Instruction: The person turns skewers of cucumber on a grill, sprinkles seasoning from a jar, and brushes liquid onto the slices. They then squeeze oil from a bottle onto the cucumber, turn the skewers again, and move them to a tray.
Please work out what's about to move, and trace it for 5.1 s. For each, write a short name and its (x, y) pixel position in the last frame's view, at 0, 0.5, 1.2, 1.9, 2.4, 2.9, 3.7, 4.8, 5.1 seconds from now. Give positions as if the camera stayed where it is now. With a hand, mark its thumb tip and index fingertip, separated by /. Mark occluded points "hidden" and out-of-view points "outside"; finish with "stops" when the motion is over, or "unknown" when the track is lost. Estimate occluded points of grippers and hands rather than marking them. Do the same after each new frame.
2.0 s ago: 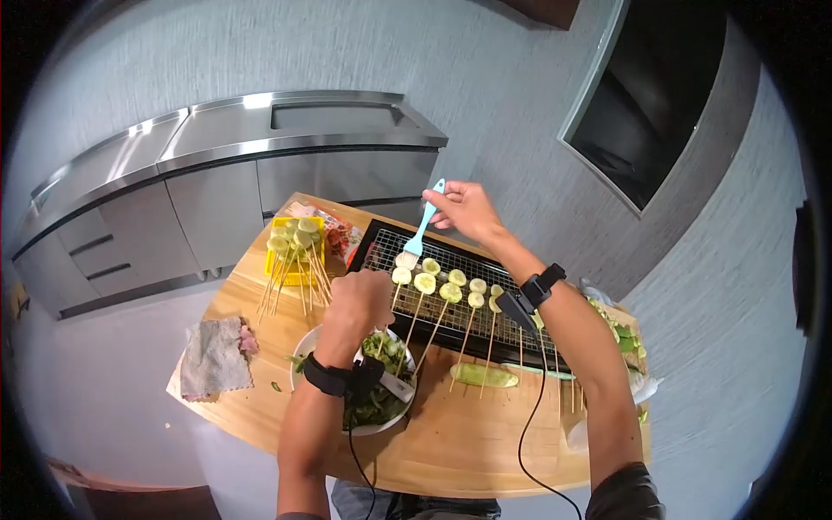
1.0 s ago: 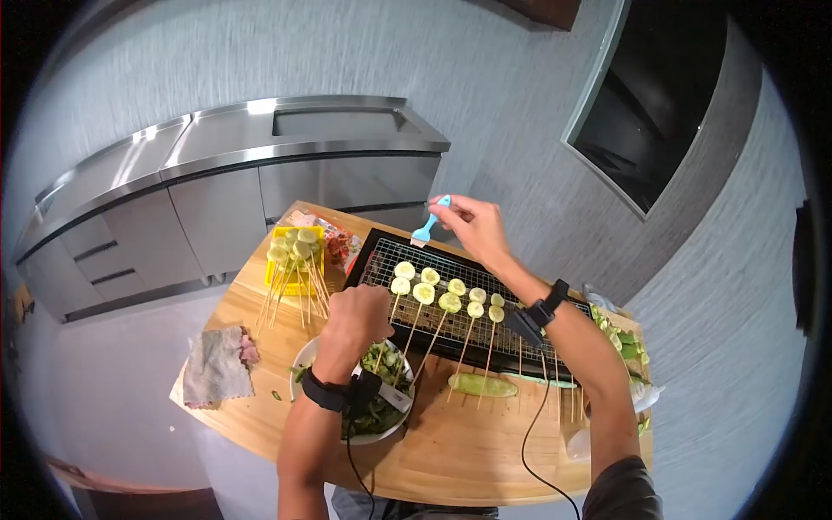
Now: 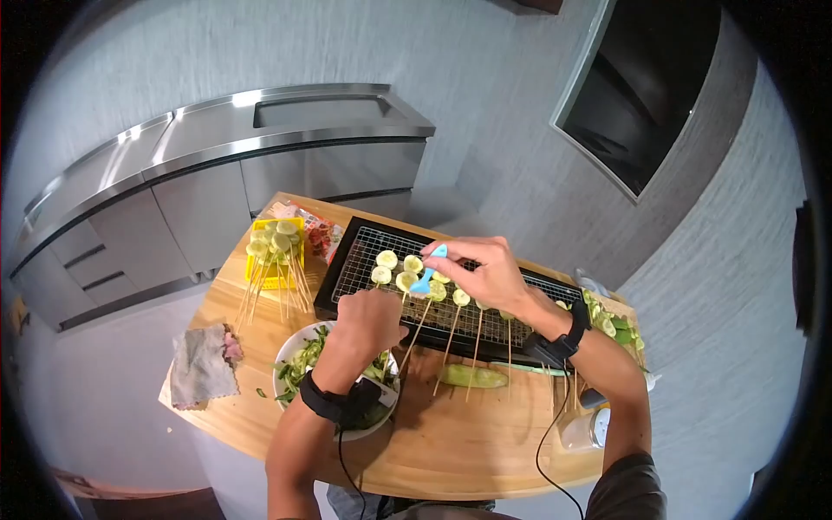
light blue basting brush: (428, 274) (443, 222) (463, 243) (464, 257) (489, 283) (495, 247) (497, 244) (513, 292) (516, 260)
left hand: (403, 330)/(381, 321) (389, 336)/(376, 328) (405, 332)/(404, 335) (408, 335)/(406, 336) (441, 356)/(428, 351) (442, 368)/(439, 362) (465, 371)/(451, 355) (472, 394)/(466, 372) (477, 394)/(477, 369)
right hand: (432, 261)/(429, 250) (452, 195)/(448, 197) (471, 215)/(467, 215) (474, 225)/(472, 233) (495, 259)/(490, 252) (502, 225)/(496, 218) (509, 215)/(501, 218) (517, 272)/(510, 264) (528, 229)/(521, 232)

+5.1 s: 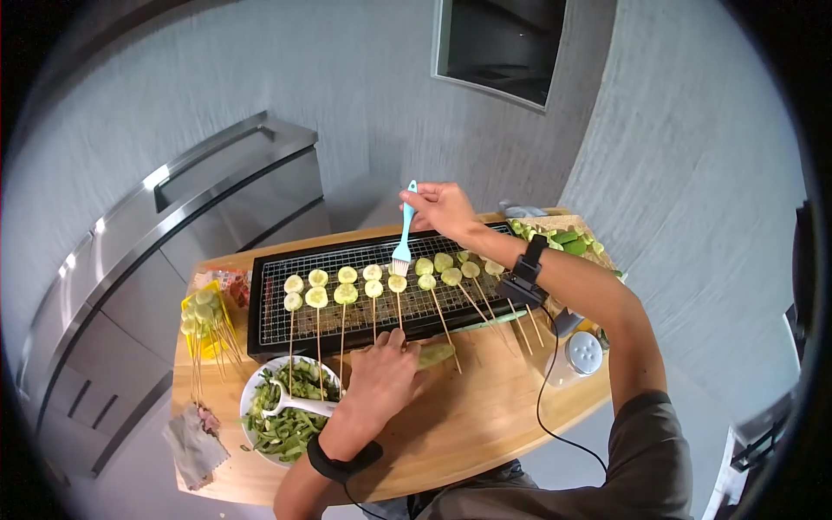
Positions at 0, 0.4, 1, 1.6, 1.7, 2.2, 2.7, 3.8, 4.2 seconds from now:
light blue basting brush: (406, 230) (429, 241) (428, 221) (428, 219) (429, 219) (438, 228) (433, 208) (469, 233) (466, 233)
cucumber slice skewer: (426, 282) (426, 282) (421, 258) (421, 260) (421, 260) (427, 272) (424, 281) stops
left hand: (422, 377)/(411, 353) (450, 385)/(444, 353) (468, 372)/(451, 352) (452, 340)/(439, 330) (450, 339)/(441, 329) (461, 360)/(452, 351) (456, 350)/(444, 347) (501, 331)/(510, 314) (505, 344)/(511, 326)
right hand: (402, 196)/(400, 200) (429, 231)/(421, 219) (428, 190)/(420, 191) (428, 188)/(420, 186) (426, 189)/(419, 189) (439, 213)/(429, 208) (433, 176)/(426, 176) (463, 198)/(453, 199) (461, 197)/(451, 199)

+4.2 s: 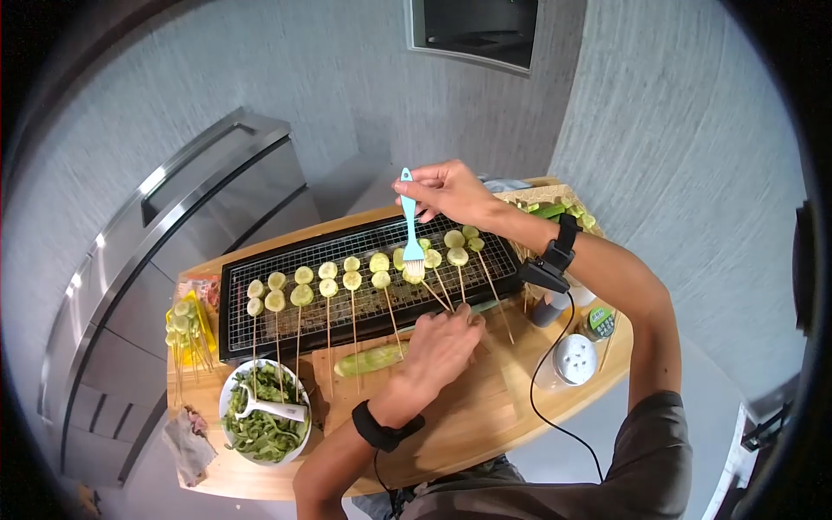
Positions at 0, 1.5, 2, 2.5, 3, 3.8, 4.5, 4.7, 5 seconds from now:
light blue basting brush: (411, 225) (416, 219) (429, 206) (434, 227) (420, 200) (421, 212) (424, 216) (421, 194) (447, 218)
clear seasoning jar with shaker lid: (567, 363) (567, 363) (567, 363) (567, 363) (580, 366) (568, 343) stops
left hand: (467, 343)/(475, 322) (457, 350)/(455, 337) (480, 349)/(469, 330) (516, 378)/(508, 360) (568, 399)/(585, 378) (552, 389)/(564, 367) (459, 338)/(448, 332) (457, 340)/(448, 335) (463, 343)/(459, 333)
right hand: (398, 186)/(393, 188) (413, 165)/(409, 173) (424, 174)/(418, 175) (424, 188)/(415, 188) (418, 180)/(406, 174) (409, 179)/(403, 181) (414, 187)/(412, 193) (417, 165)/(413, 167) (433, 182)/(432, 187)

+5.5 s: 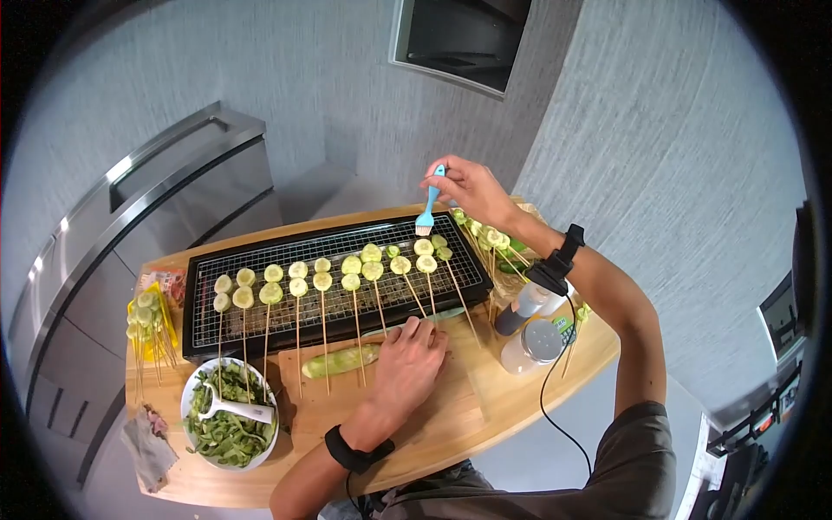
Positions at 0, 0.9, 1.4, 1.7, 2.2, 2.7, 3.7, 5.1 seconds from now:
light blue basting brush: (430, 203) (437, 195) (451, 197) (458, 214) (460, 202) (411, 244) (280, 434) (299, 434)
left hand: (442, 354)/(436, 340) (446, 357)/(441, 341) (454, 364)/(451, 344) (454, 368)/(449, 338) (451, 368)/(439, 325) (450, 380)/(436, 340) (468, 468)/(473, 452) (294, 329)/(285, 310)
right hand: (433, 176)/(429, 175) (440, 177)/(436, 172) (451, 173)/(445, 173) (461, 190)/(451, 191) (460, 175)/(454, 174) (430, 204)/(416, 199) (339, 446)/(322, 452) (442, 324)/(458, 328)

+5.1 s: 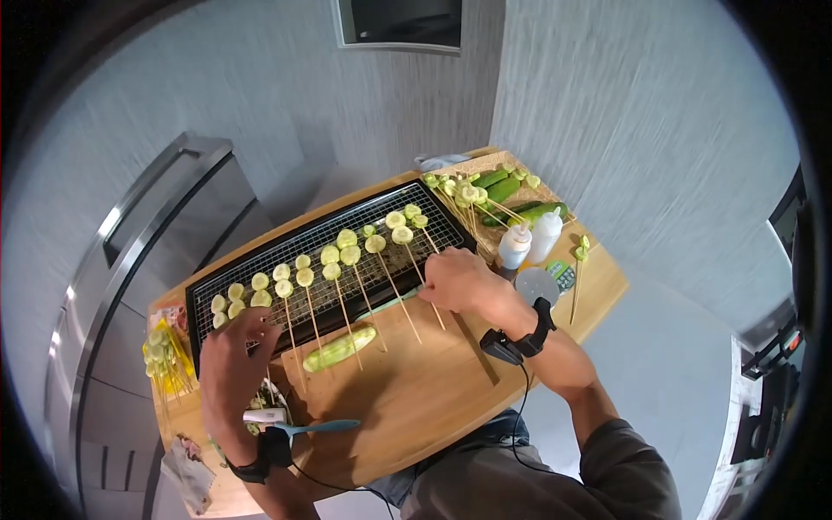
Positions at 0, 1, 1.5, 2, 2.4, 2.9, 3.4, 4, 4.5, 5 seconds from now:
left hand: (275, 331)/(263, 315) (229, 365)/(211, 379) (226, 367)/(219, 376) (215, 350)/(218, 366) (215, 356)/(221, 367) (219, 367)/(221, 380) (225, 376)/(222, 379) (244, 356)/(235, 370) (250, 360)/(246, 372) (238, 355)/(239, 365)
right hand: (426, 293)/(444, 293) (445, 276)/(459, 273) (444, 261)/(456, 267) (441, 251)/(452, 259) (444, 252)/(455, 262) (448, 256)/(457, 266) (450, 265)/(458, 271) (425, 277)/(443, 277) (434, 282)/(444, 285) (431, 272)/(442, 277)

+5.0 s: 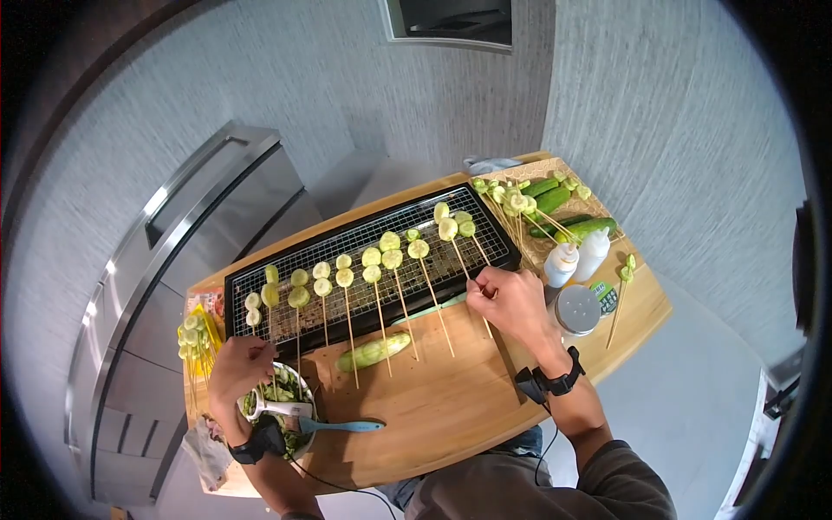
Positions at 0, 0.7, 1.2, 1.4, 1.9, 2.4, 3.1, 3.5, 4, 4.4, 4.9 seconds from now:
cucumber slice skewer: (322, 287) (322, 287) (322, 287) (322, 287) (322, 287) (322, 287) (322, 287) (322, 287) (322, 287) (322, 287) (302, 263)
cucumber slice skewer: (391, 259) (391, 259) (391, 259) (391, 259) (391, 259) (391, 259) (391, 259) (391, 259) (391, 259) (391, 259) (389, 238)
left hand: (271, 350)/(271, 358) (273, 354)/(273, 365) (278, 353)/(277, 367) (271, 350)/(266, 362) (306, 356)/(295, 366) (295, 339)/(289, 350) (294, 341)/(296, 356) (299, 345)/(297, 363) (320, 343)/(306, 351) (340, 347)/(326, 356) (305, 329)/(302, 338)
right hand: (471, 286)/(482, 291) (470, 292)/(483, 298) (476, 297)/(486, 300) (474, 295)/(486, 297) (432, 314)/(452, 309) (436, 291)/(446, 293) (433, 295)/(441, 295) (444, 305)/(458, 306) (408, 321)/(437, 314) (413, 324)/(433, 324) (411, 311)/(421, 309)

